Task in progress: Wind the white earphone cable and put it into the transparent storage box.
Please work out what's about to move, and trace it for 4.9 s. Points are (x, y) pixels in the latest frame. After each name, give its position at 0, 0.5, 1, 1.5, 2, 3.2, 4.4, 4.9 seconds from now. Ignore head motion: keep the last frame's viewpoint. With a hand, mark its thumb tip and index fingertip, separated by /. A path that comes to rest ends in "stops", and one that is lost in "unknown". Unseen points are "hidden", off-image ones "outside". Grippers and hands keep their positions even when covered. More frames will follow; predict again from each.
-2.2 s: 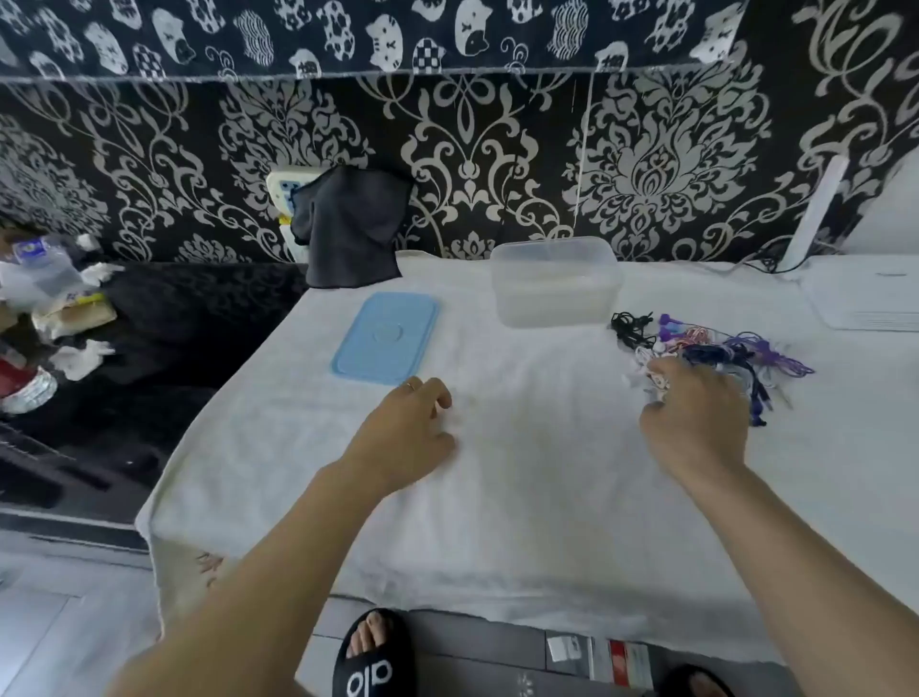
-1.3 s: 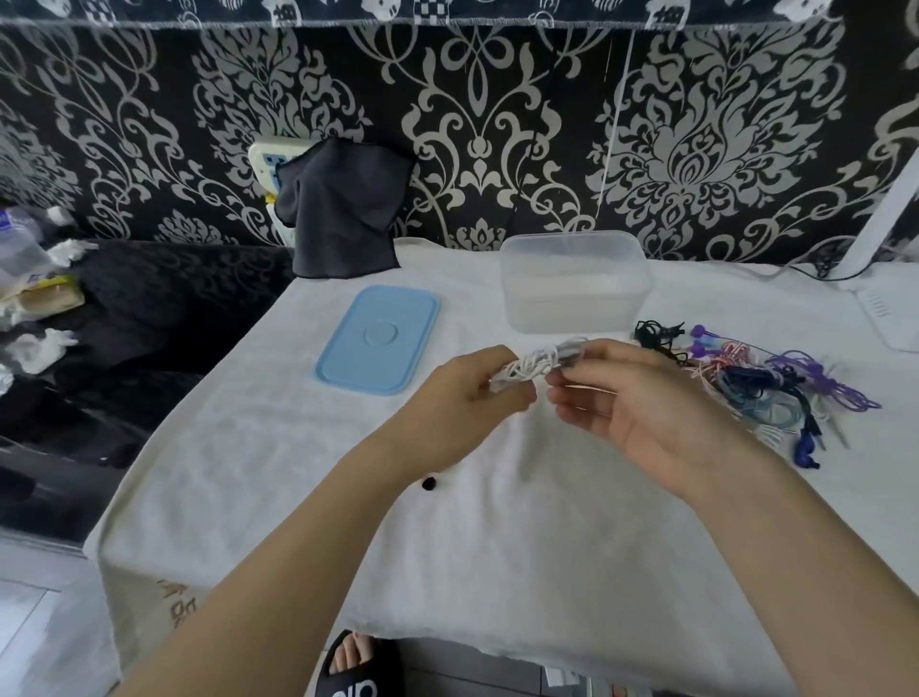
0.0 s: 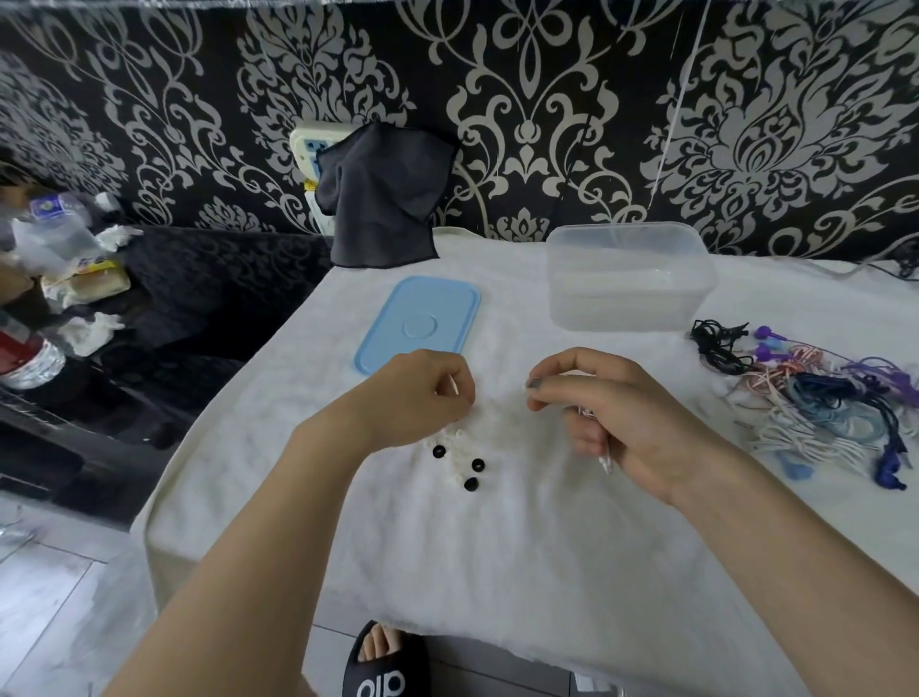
white earphones with coiled cable: (595, 434) (580, 419) (592, 418) (593, 421) (596, 417) (603, 414) (605, 404) (599, 394)
white silicone ear tip: hidden hidden (480, 405) (485, 387) (531, 356) (538, 347) (544, 347) (556, 334)
left hand: (462, 399)/(469, 405) (489, 406)/(497, 393) (482, 417)/(490, 406) (479, 389)/(490, 391) (518, 359)/(525, 356) (530, 352)/(536, 346) (532, 355)/(528, 343) (547, 340)/(545, 334)
right hand: (531, 387)/(533, 387) (535, 382)/(527, 392) (542, 375)/(540, 388) (543, 369)/(536, 370) (553, 357)/(545, 357) (555, 347)/(549, 349) (559, 347)/(553, 351) (560, 337)/(556, 339)

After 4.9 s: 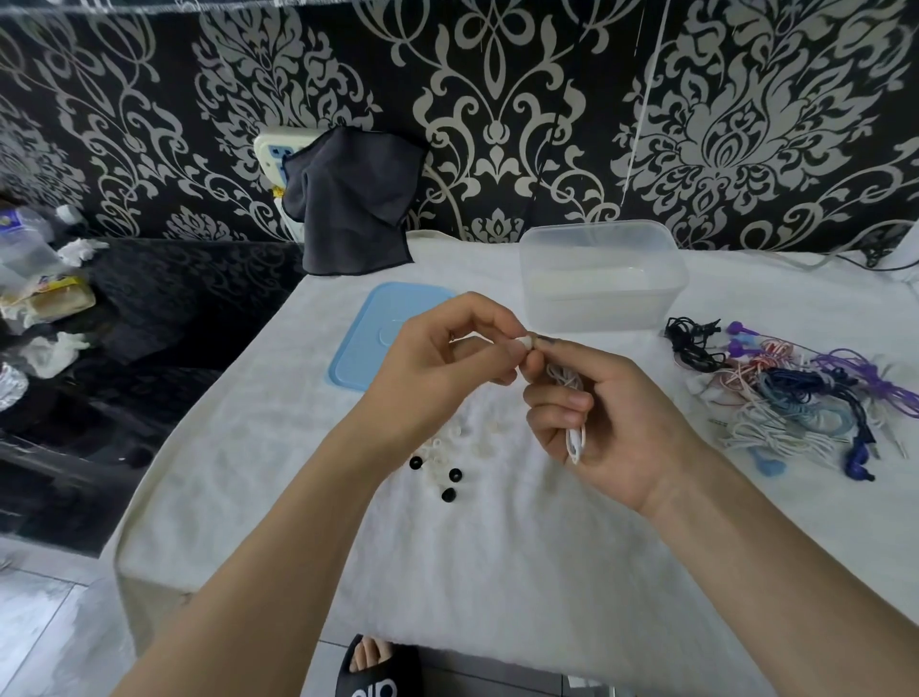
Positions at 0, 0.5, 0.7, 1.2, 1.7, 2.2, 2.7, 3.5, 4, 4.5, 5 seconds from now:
white earphones with coiled cable: (569, 402) (569, 401) (566, 401) (557, 406) (548, 405) (547, 408) (555, 403) (552, 409) (554, 408) (565, 407) (570, 412)
left hand: (516, 348)/(514, 341) (523, 355)/(513, 340) (515, 344)/(510, 342) (503, 354)/(498, 350) (499, 357)/(520, 354) (504, 358)/(505, 349) (456, 398)/(479, 399) (498, 375)/(498, 368) (501, 370)/(505, 361) stops
right hand: (528, 345)/(524, 348) (524, 345)/(517, 348) (519, 342)/(521, 348) (531, 355)/(518, 354) (528, 360)/(529, 352) stops

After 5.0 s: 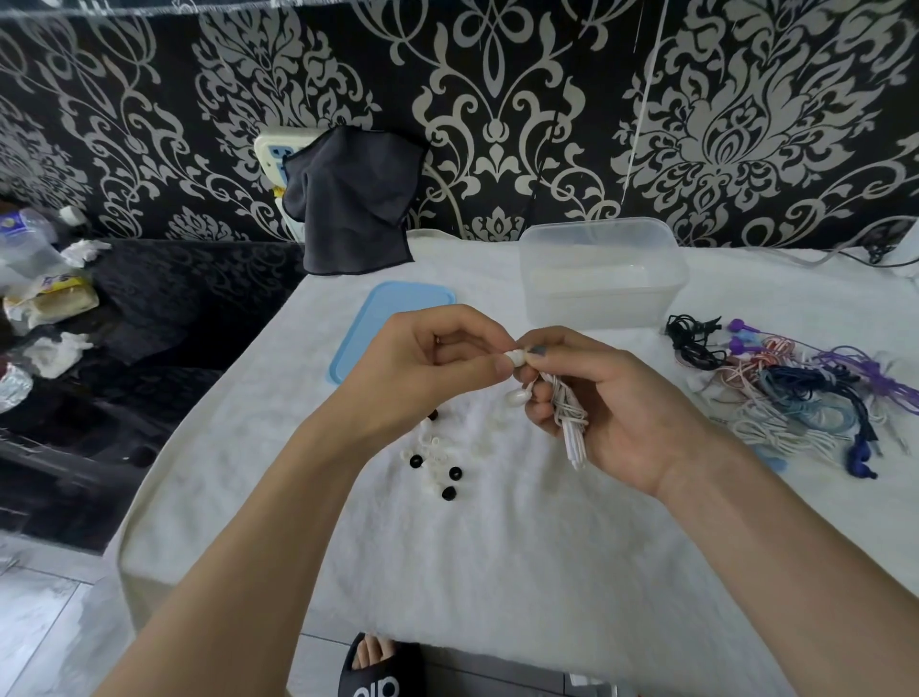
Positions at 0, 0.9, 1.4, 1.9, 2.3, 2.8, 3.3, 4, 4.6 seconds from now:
white earphones with coiled cable: (567, 411) (568, 406) (586, 344) (545, 275) stops
white earphones with looped cable: (762, 427) (762, 427) (762, 427) (762, 427) (762, 427) (738, 419) (715, 411) (644, 428) (570, 443)
left hand: (502, 368)/(507, 357) (507, 343)/(517, 351) (506, 271)/(519, 265) (528, 287)/(530, 261) (538, 296)/(529, 259) (583, 356)/(577, 332) (596, 407)/(587, 383) (581, 369)/(573, 376) (434, 441)/(441, 442)
right hand: (520, 361)/(524, 352) (526, 351)/(529, 351) (559, 283)/(564, 286) (560, 249)/(548, 254) (561, 264)/(546, 268) (692, 378)/(681, 357) (719, 409)/(702, 402) (604, 379)/(591, 366) (526, 403)/(508, 392)

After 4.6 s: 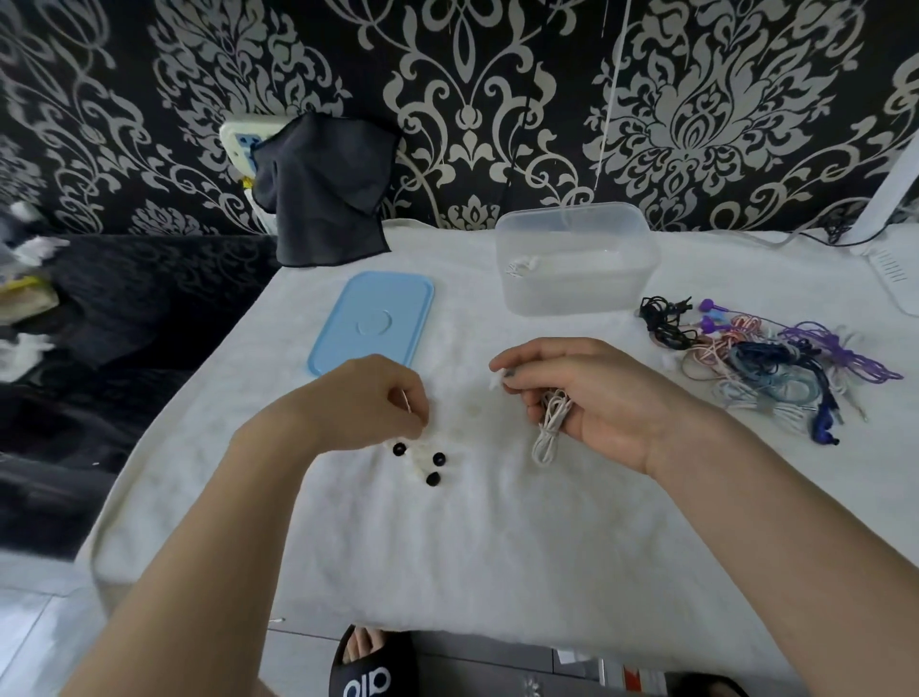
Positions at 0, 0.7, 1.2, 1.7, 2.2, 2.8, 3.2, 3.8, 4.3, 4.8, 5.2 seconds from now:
white earphones with looped cable: (551, 418) (536, 422) (531, 416) (532, 410) (538, 404) (530, 410) (527, 404) (525, 400) (524, 400) (522, 403) (551, 425)
white silicone ear tip: hidden hidden (459, 398) (472, 368) (483, 357) (484, 352) (487, 342) (492, 330) (495, 330) (489, 332) hidden
left hand: (418, 428)/(425, 428) (421, 449)/(427, 439) (457, 397)/(447, 392) (476, 383)/(466, 366) (471, 368)/(477, 356) (486, 368)/(477, 357) (484, 354)/(485, 345) (478, 329)/(483, 337) (489, 330)/(487, 334) (477, 319)/(487, 336) (437, 396)/(437, 405)
right hand: (508, 385)/(490, 375) (495, 386)/(482, 373) (491, 375)/(480, 371) (496, 364)/(487, 359) (496, 359)/(486, 354) (490, 356)/(481, 351) (501, 344)/(499, 339) (501, 336)/(505, 336) (503, 334)/(502, 334) (494, 340)/(487, 336) (515, 362)/(507, 349)

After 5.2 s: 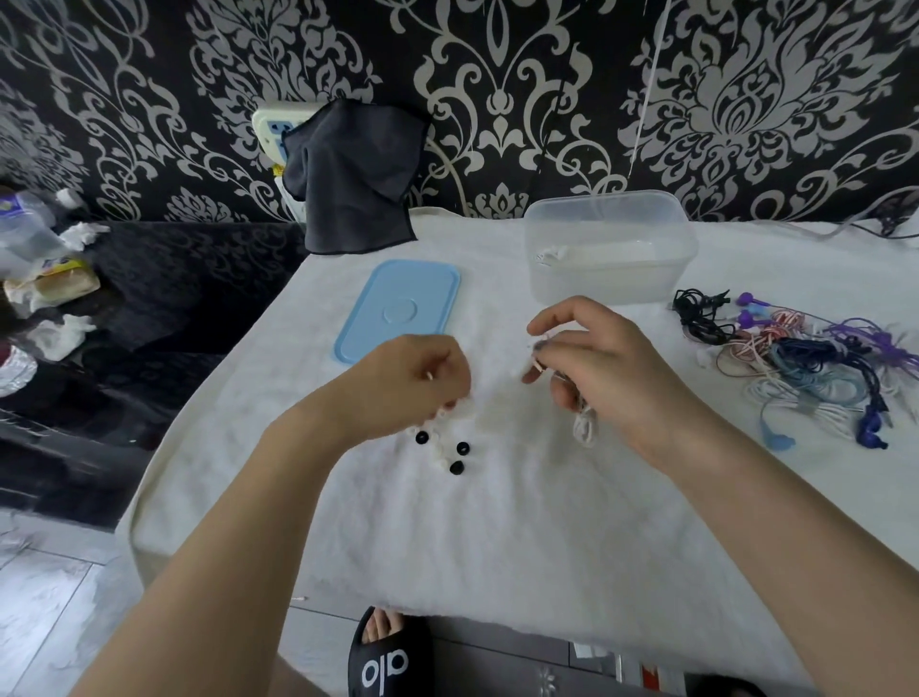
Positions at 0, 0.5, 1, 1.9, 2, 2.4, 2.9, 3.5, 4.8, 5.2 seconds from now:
white earphones with looped cable: (582, 417) (531, 391) (532, 393) (572, 408) (574, 407) (573, 405) (575, 405) (576, 402) (572, 409) (564, 402)
white silicone ear tip: hidden hidden (448, 459) (504, 333) (506, 331) (508, 325) (505, 337) (504, 336) (512, 331) (514, 320)
left hand: (462, 384)/(463, 394) (422, 464)/(451, 445) (443, 466)/(447, 458) (503, 347)/(492, 342) (506, 348)/(495, 342) (505, 338)/(496, 324) (506, 346)/(495, 333) (499, 344)/(490, 327) (495, 337)/(497, 333) (493, 323)/(505, 325)
right hand: (543, 352)/(535, 339) (522, 368)/(511, 367) (526, 367)/(515, 369) (529, 334)/(524, 336) (532, 333)/(527, 333) (532, 332)/(524, 335) (527, 338)/(524, 340) (527, 332)/(527, 332) (526, 339)/(518, 337) (523, 326)/(530, 330)

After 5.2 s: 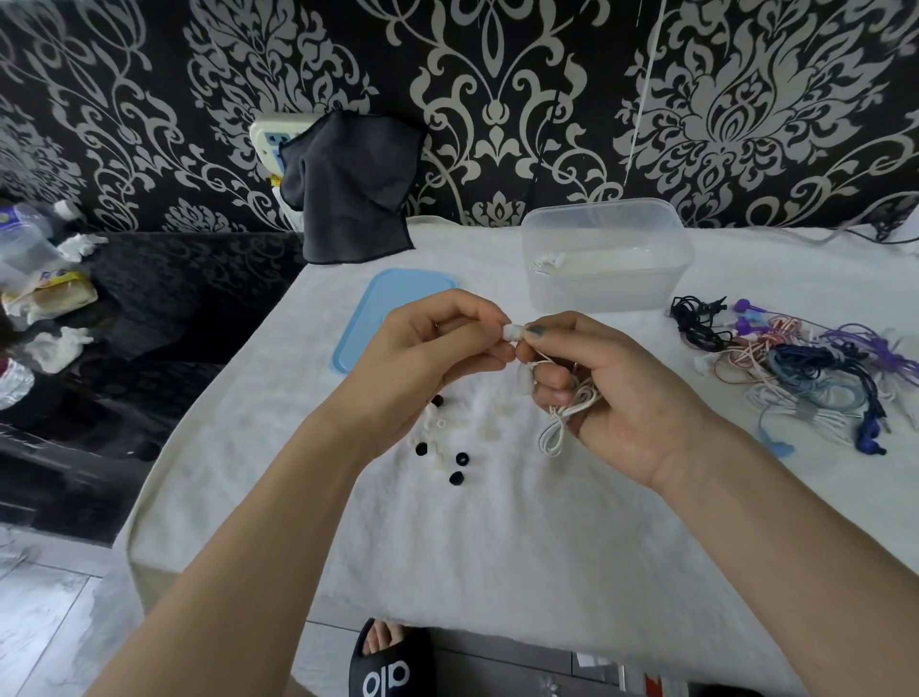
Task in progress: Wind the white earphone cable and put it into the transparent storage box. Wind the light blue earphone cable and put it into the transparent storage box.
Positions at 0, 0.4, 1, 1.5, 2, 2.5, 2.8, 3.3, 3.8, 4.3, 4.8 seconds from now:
white earphones with looped cable: (561, 414) (558, 423) (554, 425) (552, 426) (550, 416) (598, 235) (592, 233) (557, 255) (565, 257) (572, 260) (572, 260)
left hand: (490, 335)/(502, 337) (502, 336)/(499, 338) (505, 345)/(495, 346) (513, 353)/(501, 335) (506, 336)/(509, 333) (518, 255)/(518, 230) (535, 269)/(534, 237) (538, 283)/(534, 245) (564, 295)/(565, 250) (611, 386)/(612, 360) (598, 406)/(598, 380)
right hand: (520, 338)/(527, 342) (525, 343)/(531, 347) (516, 350)/(522, 349) (510, 340)/(500, 341) (511, 344)/(501, 343) (574, 214)/(575, 204) (576, 225)/(576, 219) (568, 246)/(562, 247) (695, 184)/(669, 174) (817, 374)/(806, 337) (800, 389)/(768, 344)

